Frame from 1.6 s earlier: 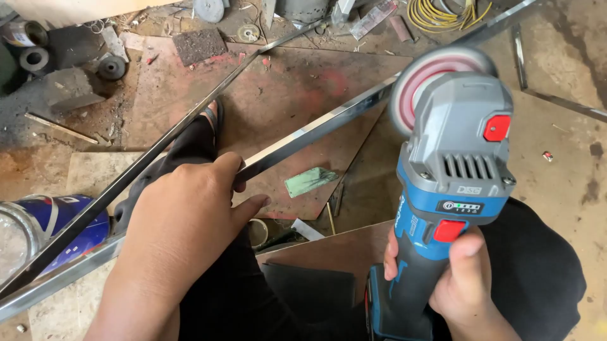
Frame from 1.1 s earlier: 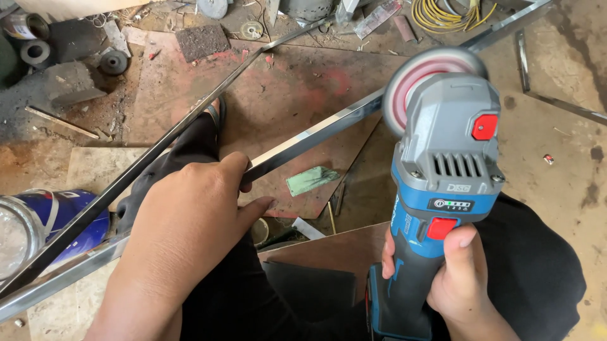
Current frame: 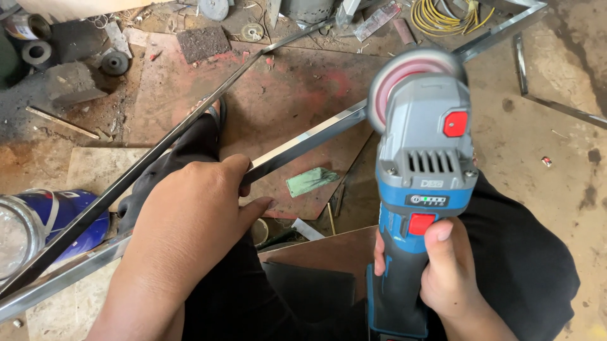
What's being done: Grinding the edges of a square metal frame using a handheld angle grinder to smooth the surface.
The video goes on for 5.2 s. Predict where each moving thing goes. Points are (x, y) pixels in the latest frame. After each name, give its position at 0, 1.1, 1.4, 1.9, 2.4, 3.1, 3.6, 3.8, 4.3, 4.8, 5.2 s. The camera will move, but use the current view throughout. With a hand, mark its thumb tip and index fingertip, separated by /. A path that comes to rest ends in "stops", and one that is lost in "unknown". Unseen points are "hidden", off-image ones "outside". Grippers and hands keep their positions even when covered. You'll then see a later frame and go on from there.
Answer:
blue and grey angle grinder: (420, 189) (401, 200) (414, 193) (400, 198) (389, 207) (376, 211) (359, 217) (354, 220) (353, 220) (351, 223) (334, 231)
square metal tube frame: (308, 140) (306, 139) (307, 139) (305, 140) (303, 142) (299, 145) (286, 151) (282, 153) (280, 154) (278, 156) (263, 166)
left hand: (260, 205)/(232, 199) (259, 204)/(231, 198) (259, 204)/(233, 198) (261, 204)/(234, 194) (261, 206)/(236, 197) (263, 204)/(236, 196) (262, 204)/(236, 194) (265, 202)/(236, 187) (266, 204)/(234, 183) (269, 206)/(236, 185) (266, 211)/(236, 180)
right hand: (444, 222)/(387, 221) (423, 236)/(375, 221) (435, 226)/(381, 212) (422, 236)/(375, 215) (408, 240)/(368, 222) (397, 250)/(365, 218) (384, 260)/(348, 243) (376, 262)/(343, 245) (376, 261)/(340, 244) (375, 267)/(344, 245) (364, 279)/(334, 236)

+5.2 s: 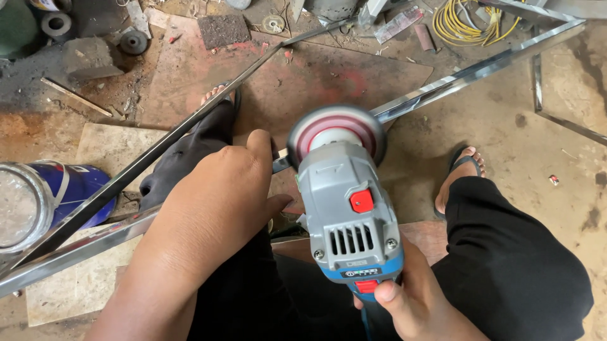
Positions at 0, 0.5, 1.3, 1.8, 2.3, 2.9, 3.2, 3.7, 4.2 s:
blue and grey angle grinder: (351, 232) (353, 230) (462, 210) (514, 190) (535, 136) (491, 187) (464, 190) (454, 187) (452, 186)
square metal tube frame: (282, 160) (282, 158) (322, 143) (327, 134) stops
left hand: (281, 206)/(253, 172) (275, 203)/(249, 167) (286, 201)/(256, 181) (264, 181)/(247, 174) (248, 174)/(234, 175) (246, 183)/(234, 179) (259, 187)/(233, 185) (261, 192)/(237, 186) (266, 193)/(236, 189)
right hand: (382, 283)/(348, 237) (381, 282)/(349, 240) (493, 253)/(420, 213) (526, 261)/(453, 193) (469, 201)/(478, 170) (431, 250)/(439, 202) (417, 257)/(425, 208) (412, 254)/(415, 228) (411, 253)/(415, 234)

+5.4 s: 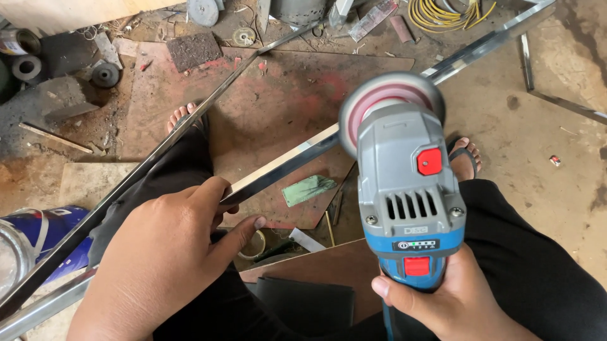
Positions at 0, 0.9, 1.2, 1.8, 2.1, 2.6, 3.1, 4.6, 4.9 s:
blue and grey angle grinder: (410, 214) (420, 211) (389, 227) (394, 228) (405, 222) (369, 241) (351, 243) (363, 235) (349, 243)
square metal tube frame: (300, 155) (300, 156) (299, 159) (299, 160) (299, 161) (286, 170) (269, 176) (283, 166) (271, 174)
left hand: (249, 227)/(219, 212) (257, 227)/(222, 215) (259, 225)/(225, 214) (261, 231)/(228, 213) stops
right hand: (384, 288)/(381, 251) (389, 282)/(389, 251) (376, 302)/(370, 248) (380, 304)/(376, 250) (384, 297)/(383, 255) (368, 313)/(367, 243) (356, 318)/(350, 244) (361, 310)/(355, 243) (356, 316)/(352, 242)

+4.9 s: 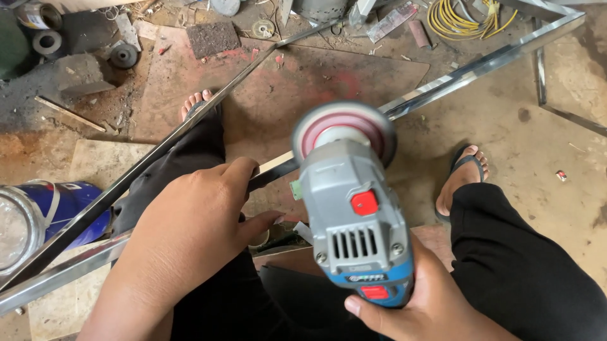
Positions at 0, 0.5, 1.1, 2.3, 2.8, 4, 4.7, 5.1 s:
blue and grey angle grinder: (357, 237) (404, 211) (362, 233) (474, 197) (467, 196) (461, 195) (453, 202) (445, 202)
square metal tube frame: (283, 165) (309, 150) (288, 161) (323, 144) stops
left hand: (268, 222)/(240, 199) (267, 221)/(238, 200) (269, 221)/(239, 199) (278, 223)/(246, 194) (279, 225)/(246, 200) (281, 222)/(243, 198) (275, 227)/(247, 194) (282, 225)/(248, 191)
right hand: (360, 308)/(359, 236) (379, 283)/(382, 241) (360, 304)/(359, 231) (428, 260)/(428, 239) (424, 260)/(426, 240) (417, 257)/(419, 237) (413, 264)/(415, 230) (407, 266)/(410, 242)

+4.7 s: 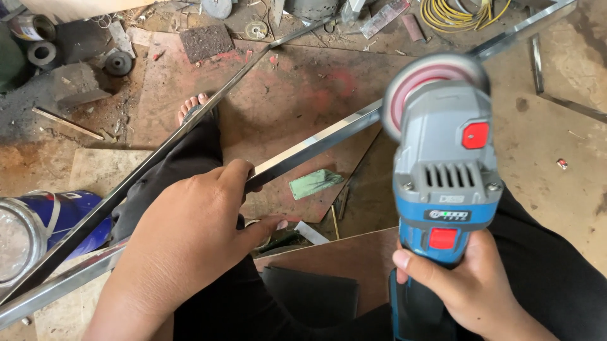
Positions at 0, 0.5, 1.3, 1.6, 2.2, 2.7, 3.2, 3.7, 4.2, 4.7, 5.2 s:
blue and grey angle grinder: (443, 196) (435, 197) (434, 199) (396, 209) (326, 236) (407, 199) (399, 203) (394, 208) (447, 189) (441, 191) (416, 199)
square metal tube frame: (313, 145) (314, 143) (313, 144) (310, 144) (254, 175) (312, 143) (311, 143) (310, 144) (315, 145) stops
right hand: (406, 260)/(407, 226) (400, 263)/(402, 238) (397, 262)/(400, 231) (377, 281)/(376, 236) (343, 309)/(332, 228) (382, 271)/(385, 226) (378, 276)/(376, 234) (376, 281)/(372, 228) (407, 251)/(406, 232) (404, 254)/(405, 229) (390, 269)/(390, 238)

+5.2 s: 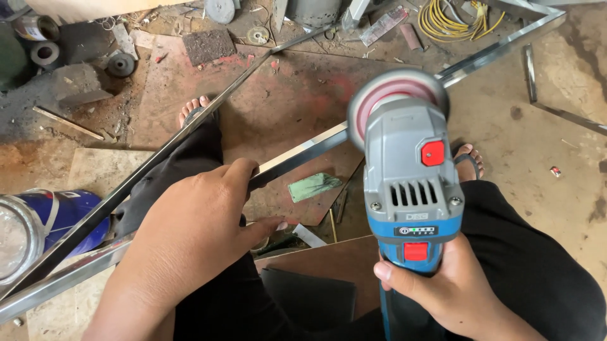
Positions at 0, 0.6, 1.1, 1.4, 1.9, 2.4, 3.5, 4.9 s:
blue and grey angle grinder: (412, 204) (418, 201) (419, 202) (435, 199) (439, 194) (435, 195) (429, 197) (438, 195)
right hand: (385, 272)/(386, 242) (389, 266)/(387, 236) (389, 267)/(387, 243) (398, 259)/(397, 234) (402, 253)/(402, 231) (398, 254)/(398, 236) (395, 256)/(396, 237) (402, 254)/(403, 230)

